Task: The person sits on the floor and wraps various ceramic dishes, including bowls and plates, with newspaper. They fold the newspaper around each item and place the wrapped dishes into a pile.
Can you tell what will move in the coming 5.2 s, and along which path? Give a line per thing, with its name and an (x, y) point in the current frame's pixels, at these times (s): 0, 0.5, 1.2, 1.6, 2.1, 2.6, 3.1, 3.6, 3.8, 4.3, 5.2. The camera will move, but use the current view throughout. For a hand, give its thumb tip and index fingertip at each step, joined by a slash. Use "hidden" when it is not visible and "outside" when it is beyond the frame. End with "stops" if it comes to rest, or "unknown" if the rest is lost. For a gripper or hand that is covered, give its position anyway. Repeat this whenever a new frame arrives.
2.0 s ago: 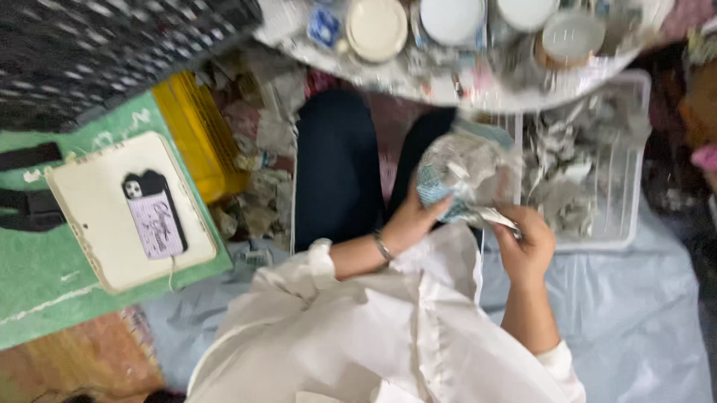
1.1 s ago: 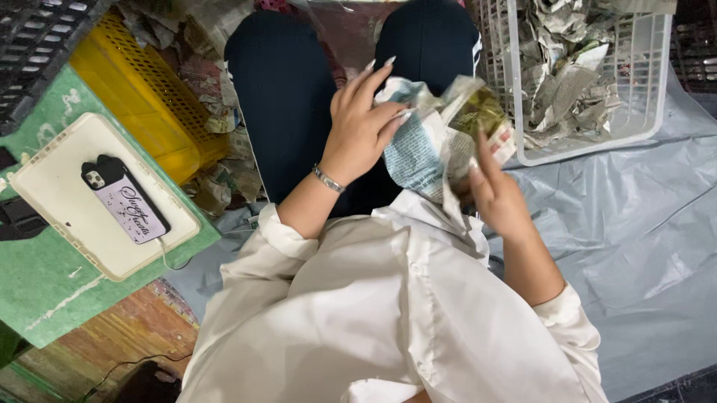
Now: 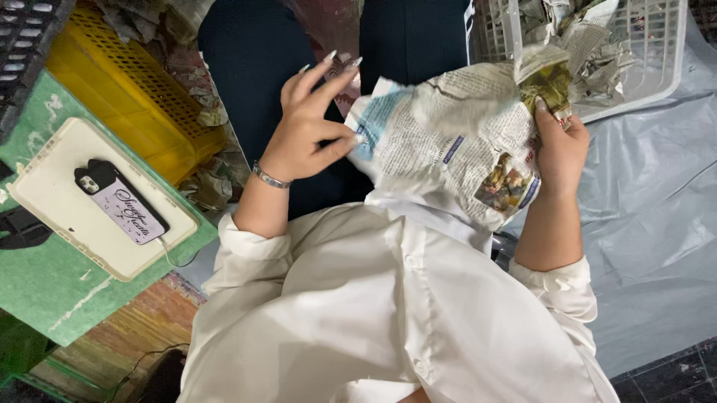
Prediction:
newspaper sheet with blue print: (454, 137) (439, 101) (424, 91) (413, 110) (421, 115) (431, 124) (431, 135) (427, 121) (419, 130) (418, 133) (412, 125)
left hand: (360, 146)/(355, 139) (448, 149)/(466, 113) (427, 164)/(471, 100) (398, 158)/(429, 133) (363, 130)/(400, 125) (377, 130)/(388, 121) (356, 145)/(372, 145) (353, 131)/(351, 139) (350, 138)/(339, 149) (344, 131)/(349, 134) (331, 104)/(328, 110)
right hand: (541, 107)/(540, 98) (522, 112)/(536, 100) (477, 188)/(462, 177) (469, 165)/(456, 142) (484, 150)/(480, 133) (481, 160)/(485, 153) (497, 157)/(502, 147) (504, 150)/(508, 146) (489, 155)/(487, 150) (504, 147)/(493, 139) (500, 132)/(507, 105)

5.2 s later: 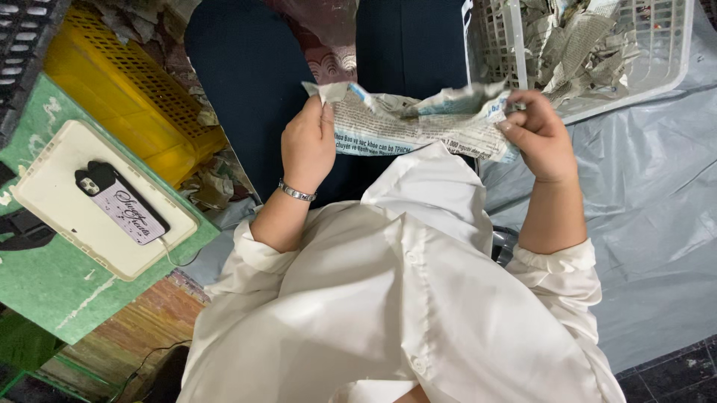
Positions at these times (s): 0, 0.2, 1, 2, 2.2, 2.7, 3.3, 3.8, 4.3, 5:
newspaper sheet with blue print: (412, 123) (412, 125) (430, 141) (424, 127) (425, 126) (422, 126) (424, 117) (424, 112) (450, 107) (444, 104)
left hand: (330, 104)/(328, 109) (336, 109)/(335, 99) (355, 144)/(367, 139) (365, 109)/(356, 124) (366, 129)/(366, 130) (403, 138)/(396, 134) (359, 114)/(343, 97) (446, 167)/(459, 132) (435, 128)/(451, 89) (436, 129)/(437, 78)
right hand: (502, 129)/(510, 101) (502, 144)/(514, 105) (502, 155)/(495, 147) (503, 150)/(496, 137) (496, 153)/(493, 136) (500, 148)/(500, 146) (495, 138)/(492, 119) (496, 128)/(492, 129) (530, 139)/(510, 130) (497, 166)/(508, 135)

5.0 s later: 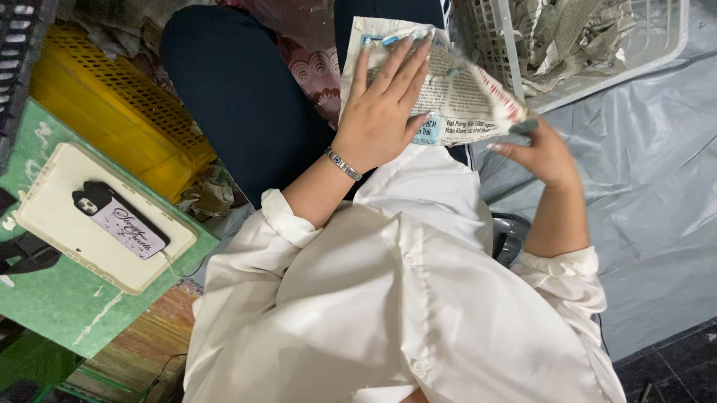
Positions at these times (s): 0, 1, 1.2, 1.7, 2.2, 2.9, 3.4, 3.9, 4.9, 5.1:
newspaper sheet with blue print: (435, 90) (441, 88) (438, 87) (439, 87) (443, 90) (453, 92) (454, 89) (401, 96) (409, 81) (407, 81)
left hand: (426, 118)/(423, 64) (433, 129)/(452, 92) (439, 137)/(454, 92) (438, 132)/(458, 84) (440, 135)/(460, 88) (440, 133)/(463, 85) (441, 130)/(466, 88) (438, 127)/(465, 67) (413, 97)/(402, 59) (395, 75)/(388, 68)
right hand: (494, 150)/(504, 116) (508, 104)/(526, 85) (516, 128)/(501, 113) (480, 150)/(480, 135) (477, 155)/(478, 138) (515, 138)/(522, 117) (565, 135)/(548, 107) (407, 173)/(401, 140) (417, 152)/(401, 132) (413, 156)/(397, 133)

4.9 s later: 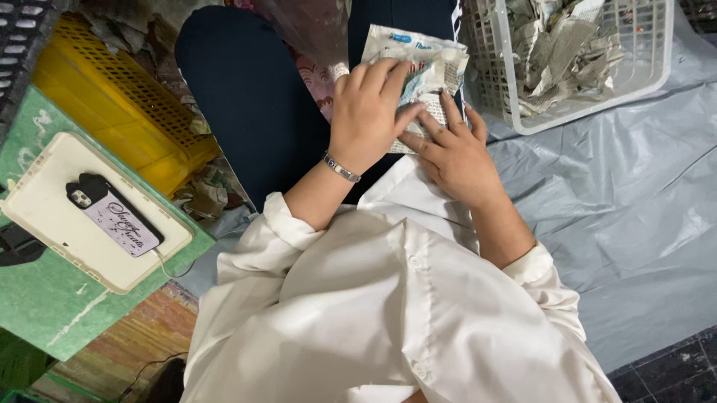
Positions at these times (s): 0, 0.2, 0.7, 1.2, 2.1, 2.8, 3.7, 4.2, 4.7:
newspaper sheet with blue print: (414, 87) (413, 87) (416, 87) (413, 86) (415, 90) (446, 127) (425, 133) (368, 126) outside
left hand: (420, 103)/(409, 66) (402, 81)/(395, 74) (402, 94)/(404, 60) (415, 106)/(407, 54) (413, 103)/(402, 51) (408, 162)/(411, 89) (381, 99)/(403, 82) (349, 110)/(368, 75) outside
right hand: (420, 157)/(405, 138) (416, 161)/(401, 138) (414, 154)/(403, 130) (424, 150)/(410, 130) (468, 119)/(444, 102) (478, 124)/(474, 118) (457, 142)/(449, 136) (437, 159)/(438, 71) outside

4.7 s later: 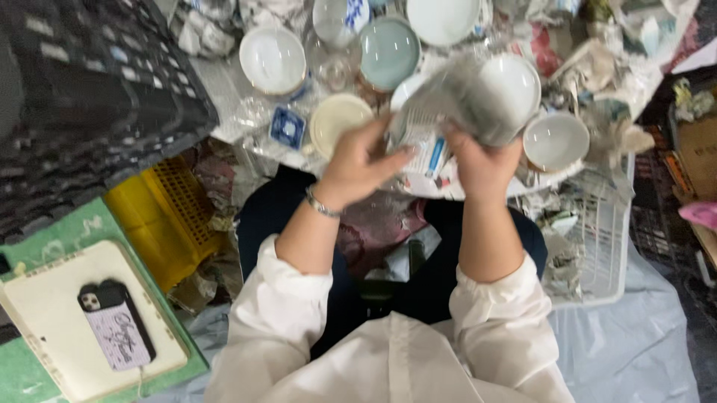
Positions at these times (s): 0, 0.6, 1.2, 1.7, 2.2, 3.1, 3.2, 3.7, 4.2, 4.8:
newspaper sheet with blue print: (437, 118) (427, 131) (382, 95) (420, 105) (403, 113) hidden hidden hidden hidden hidden
blue-rimmed white ceramic lid: (408, 92) (408, 92) (433, 95) (486, 83) (436, 96) (442, 103) (446, 101) (441, 95) stops
newspaper-wrapped blue scalloped bowl: (599, 95) (599, 95) (599, 95) (599, 95) (599, 95) (599, 95) (599, 95) (599, 95) (602, 84) (605, 71)
left hand: (416, 146)/(411, 104) (400, 125)/(415, 113) (367, 103)/(367, 83) (406, 110)/(401, 109) (406, 128)/(401, 112) (422, 111)/(427, 83) (423, 109)/(430, 83) (415, 102)/(422, 82) (410, 92)/(417, 76) (409, 87)/(418, 71)
right hand: (453, 129)/(467, 102) (432, 131)/(435, 119) (409, 148)/(414, 113) (490, 107)/(484, 104) (414, 134)/(422, 94) (393, 154)/(424, 99) (395, 156)/(425, 99) (395, 161)/(421, 108) (548, 75)/(569, 46) (572, 76)/(601, 62)

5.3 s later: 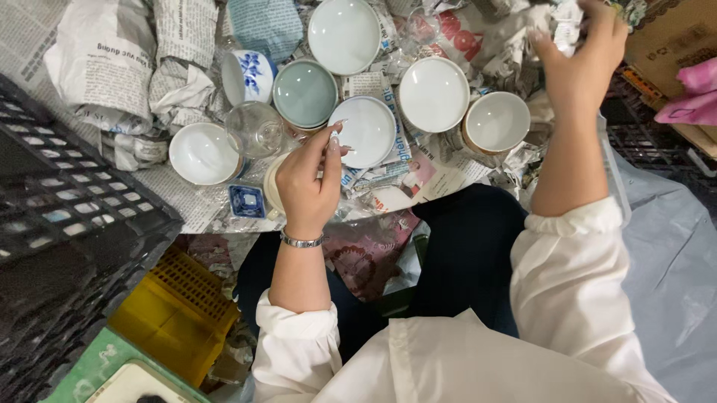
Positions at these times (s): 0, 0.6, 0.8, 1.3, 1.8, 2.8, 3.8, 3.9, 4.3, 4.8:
newspaper-wrapped blue scalloped bowl: (532, 47) (528, 56) (523, 58) (627, 50) (341, 146) (338, 161) (370, 163) (364, 160) (348, 175) (330, 152)
left hand: (333, 141)/(337, 124) (343, 140)/(349, 125) (346, 142)/(350, 128) (340, 144)/(342, 125) (322, 169)/(310, 140) (337, 191)/(282, 146) (329, 187)/(315, 144) (300, 176)/(322, 157) (251, 190)/(294, 152) (264, 202)/(292, 162)
right hand: (540, 43)/(583, 3) (531, 79)/(547, 51) (521, 74)/(548, 45) (646, 54)/(664, 52) (401, 129)/(404, 128) (344, 175)/(363, 134) (383, 194)/(393, 159) (366, 240)/(376, 164) (436, 117)/(471, 70) (385, 174)/(375, 134)

